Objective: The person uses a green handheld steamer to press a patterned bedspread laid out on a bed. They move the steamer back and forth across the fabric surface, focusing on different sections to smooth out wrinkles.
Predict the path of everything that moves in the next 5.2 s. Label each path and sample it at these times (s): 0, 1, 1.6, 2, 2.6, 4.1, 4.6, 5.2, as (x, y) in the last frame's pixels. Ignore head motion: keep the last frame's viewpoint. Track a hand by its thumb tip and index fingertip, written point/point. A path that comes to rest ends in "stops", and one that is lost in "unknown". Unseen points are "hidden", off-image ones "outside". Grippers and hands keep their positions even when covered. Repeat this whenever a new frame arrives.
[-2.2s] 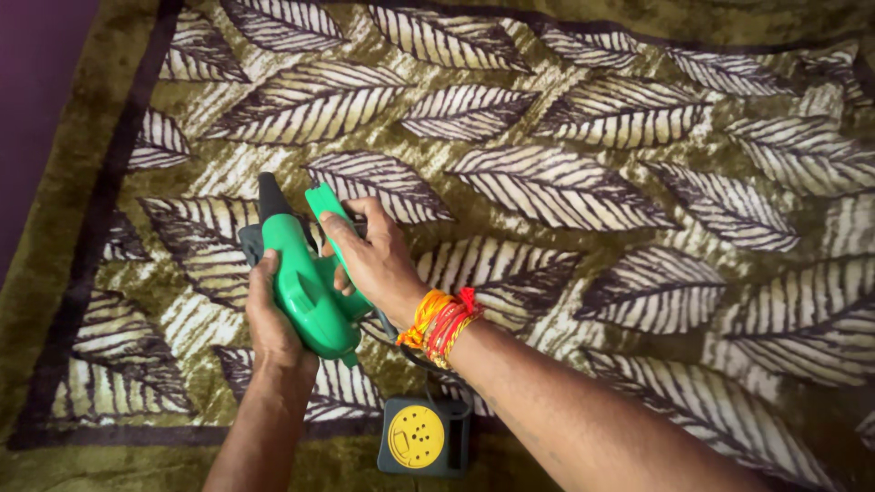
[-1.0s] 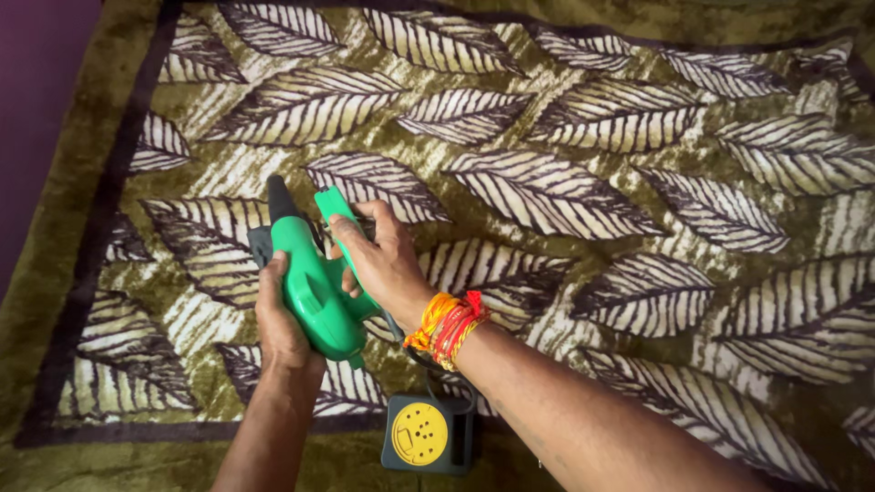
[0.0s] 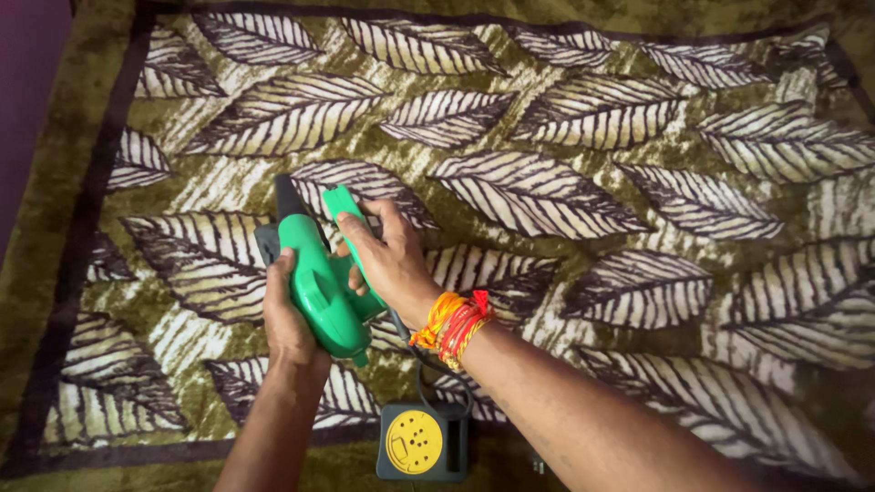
green handheld steamer with black nozzle: (321, 283) (311, 281) (310, 280) (309, 278) (306, 278) (287, 276) (283, 271) (277, 268)
left hand: (279, 253)/(324, 253) (279, 251)/(325, 253) (279, 246)/(332, 251) (275, 247)/(328, 248) (275, 246)/(315, 248) (260, 238)/(303, 251) (257, 231)/(294, 239) (251, 227)/(295, 239)
right hand: (345, 219)/(351, 217) (334, 221)/(344, 219) (335, 220)/(349, 215) (334, 219)/(348, 215) (332, 219)/(346, 215) (309, 223)/(329, 220) (307, 218)/(329, 216) (304, 215)/(329, 213)

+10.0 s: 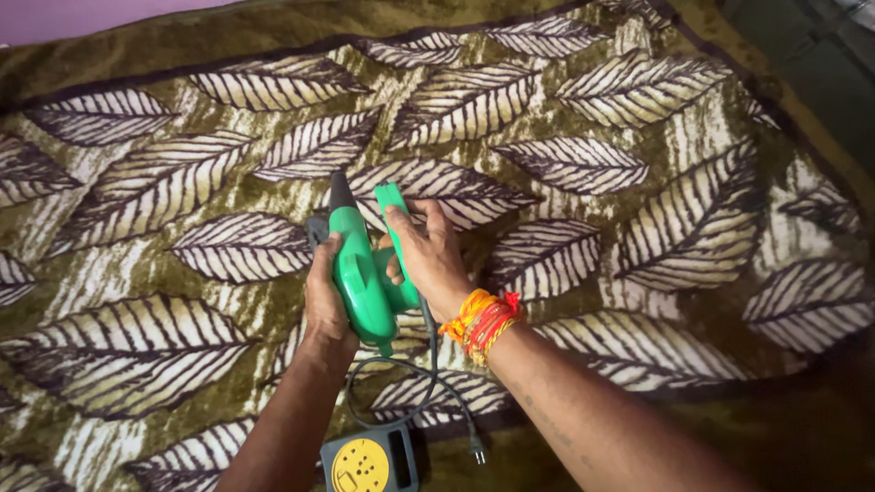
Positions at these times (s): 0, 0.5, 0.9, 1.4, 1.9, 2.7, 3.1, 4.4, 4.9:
left hand: (331, 237)/(359, 246) (330, 238)/(361, 245) (332, 239)/(369, 246) (337, 241)/(378, 249) (343, 241)/(382, 246) (335, 241)/(364, 251) (331, 237)/(365, 246) stops

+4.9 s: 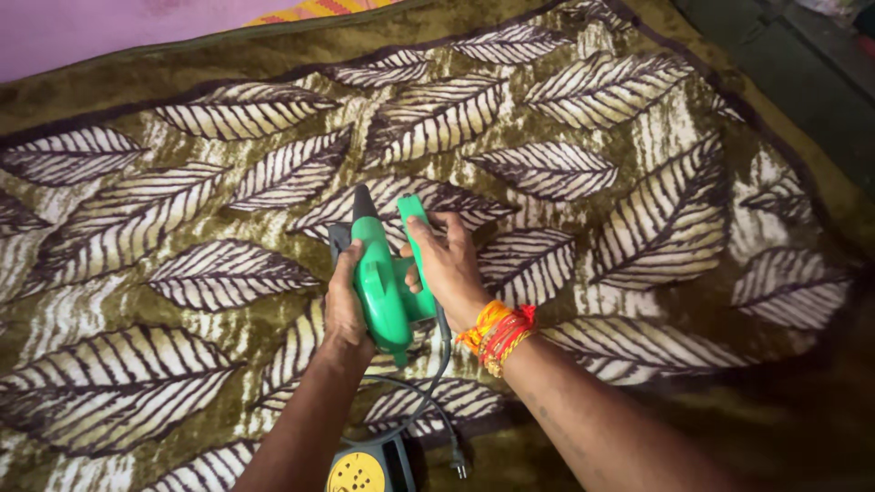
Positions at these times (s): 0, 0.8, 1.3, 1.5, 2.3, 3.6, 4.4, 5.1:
left hand: (353, 243)/(386, 254) (350, 240)/(380, 253) (351, 243)/(382, 254) (351, 243)/(383, 255) (355, 243)/(401, 252) (358, 254)/(392, 261) (361, 255)/(396, 265) (365, 258)/(400, 267)

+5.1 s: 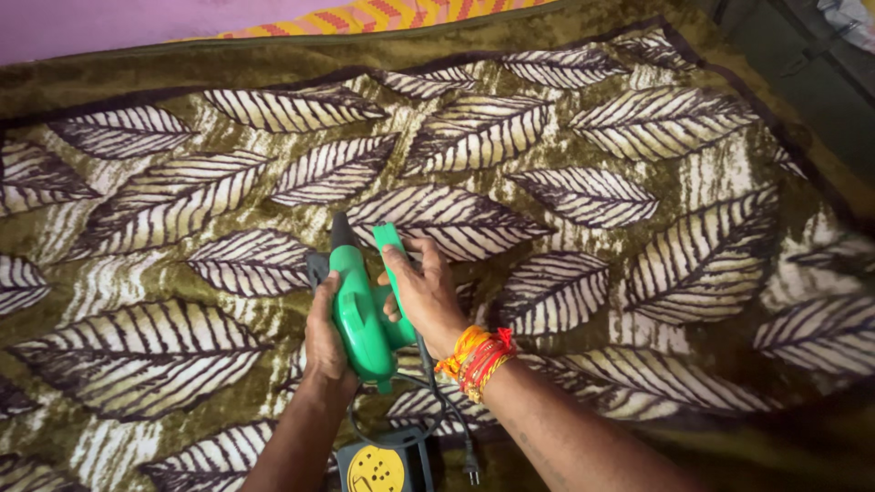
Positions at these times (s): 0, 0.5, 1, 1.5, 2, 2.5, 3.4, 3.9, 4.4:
green handheld steamer with black nozzle: (358, 312) (360, 313) (366, 311) (370, 310) (378, 312) (381, 312) (389, 315) stops
left hand: (329, 276)/(368, 286) (331, 275)/(361, 281) (337, 274)/(367, 281) (340, 274)/(372, 281) (347, 276)/(383, 281) (351, 275)/(394, 280) (352, 281)/(383, 284) (357, 280)/(391, 281) (359, 279)/(394, 280)
right hand: (387, 250)/(395, 250) (389, 250)/(399, 250) (395, 249)/(404, 249) (398, 248)/(405, 249) (404, 248)/(410, 249) (404, 248)/(408, 246) (409, 248)/(411, 249) stops

